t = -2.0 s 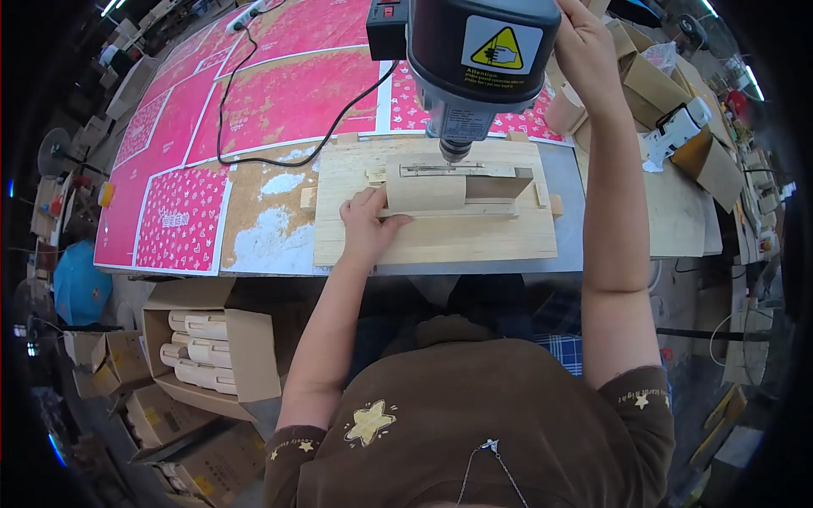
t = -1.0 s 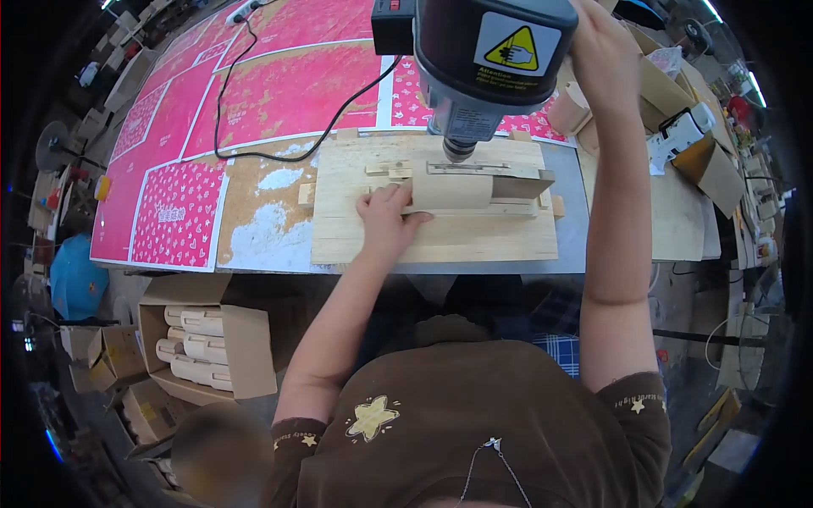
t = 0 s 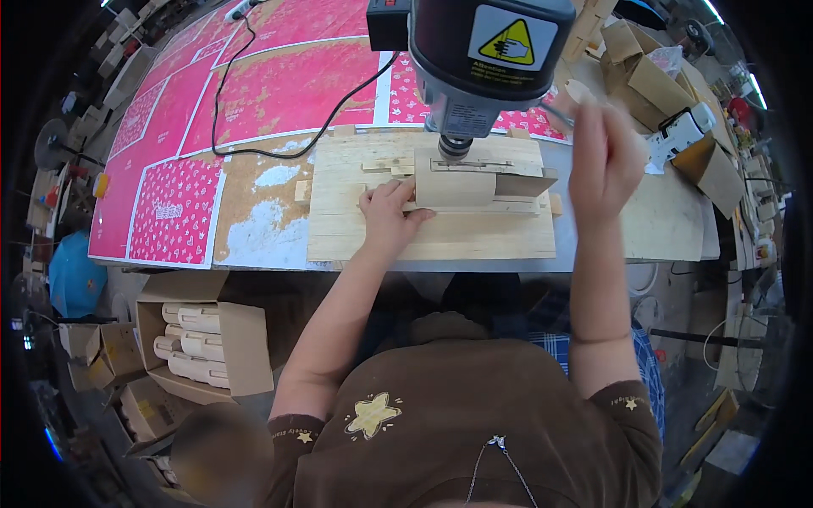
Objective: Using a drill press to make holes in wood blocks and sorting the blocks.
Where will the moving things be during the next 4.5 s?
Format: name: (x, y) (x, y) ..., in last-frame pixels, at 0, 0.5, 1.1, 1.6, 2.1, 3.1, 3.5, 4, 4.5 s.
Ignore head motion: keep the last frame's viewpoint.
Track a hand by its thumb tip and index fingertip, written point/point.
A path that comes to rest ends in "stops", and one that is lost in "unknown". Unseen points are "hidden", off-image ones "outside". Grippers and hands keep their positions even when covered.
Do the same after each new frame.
rounded hollow wood block: (455, 187) (458, 184) (385, 223) (464, 204) (443, 178) (441, 177) (449, 176) (460, 186) (457, 187)
wooden drilling jig with metal guide: (500, 192) (501, 188) (472, 223) (507, 210) (490, 189) (494, 186) (499, 186) (505, 192) (501, 194)
drill press feed lever with red knob: (556, 116) (588, 25) (588, 25) (588, 25) (575, 64) (548, 133) (554, 125) (564, 111) (537, 143)
left hand: (429, 215)/(421, 182) (434, 208)/(424, 184) (357, 206)/(355, 228) (445, 247)/(425, 205) (418, 215)/(402, 178) (417, 214)/(404, 176) (425, 212)/(411, 176) (433, 215)/(426, 179) (428, 212)/(423, 186)
right hand: (573, 108)/(571, 116) (510, 171)/(516, 149) (506, 214)/(512, 194) (514, 206)/(519, 181) (516, 172)/(524, 149) (529, 171)/(520, 163) (612, 65)/(597, 73) (585, 100)/(589, 120) (522, 178)/(523, 175)

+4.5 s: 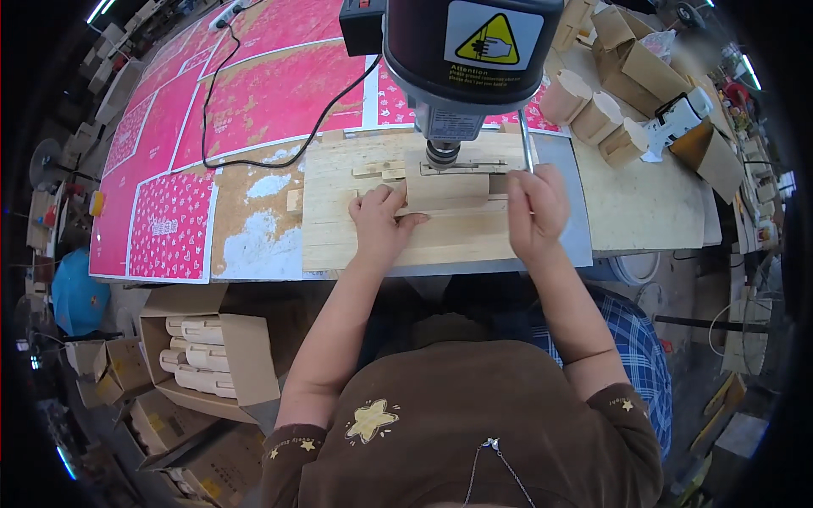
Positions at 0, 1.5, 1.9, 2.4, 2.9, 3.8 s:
rounded hollow wood block: (447, 188) (333, 247) (416, 230) (421, 185) (419, 189) (426, 173)
wooden drilling jig with metal guide: (493, 192) (451, 231) (467, 230) (466, 191) (469, 193) (481, 184)
drill press feed lever with red knob: (526, 141) hidden (573, 8) (573, 8) (563, 55) (546, 116)
left hand: (420, 216)/(412, 190) (294, 227)/(309, 239) (389, 220)/(383, 239) (413, 217)/(388, 177) (402, 220)/(388, 186) (416, 214)/(397, 173)
right hand: (512, 178)/(512, 176) (504, 218)/(504, 195) (488, 221)/(490, 198) (481, 180)/(483, 157) outside (552, 144)/(548, 131)

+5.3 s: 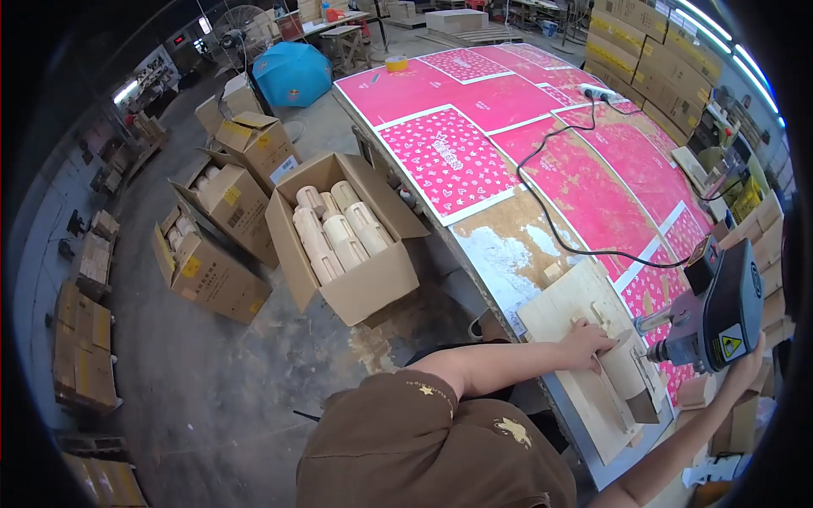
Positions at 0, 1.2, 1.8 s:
rounded hollow wood block: (625, 367) (487, 249) (340, 221)
wooden drilling jig with metal guide: (634, 404) (596, 404) (609, 409)
left hand: (595, 376)/(612, 350) (469, 243)/(472, 233) (330, 218)/(329, 224)
right hand: (757, 339)/(758, 334) (621, 430)/(634, 421) (626, 436)/(638, 425)

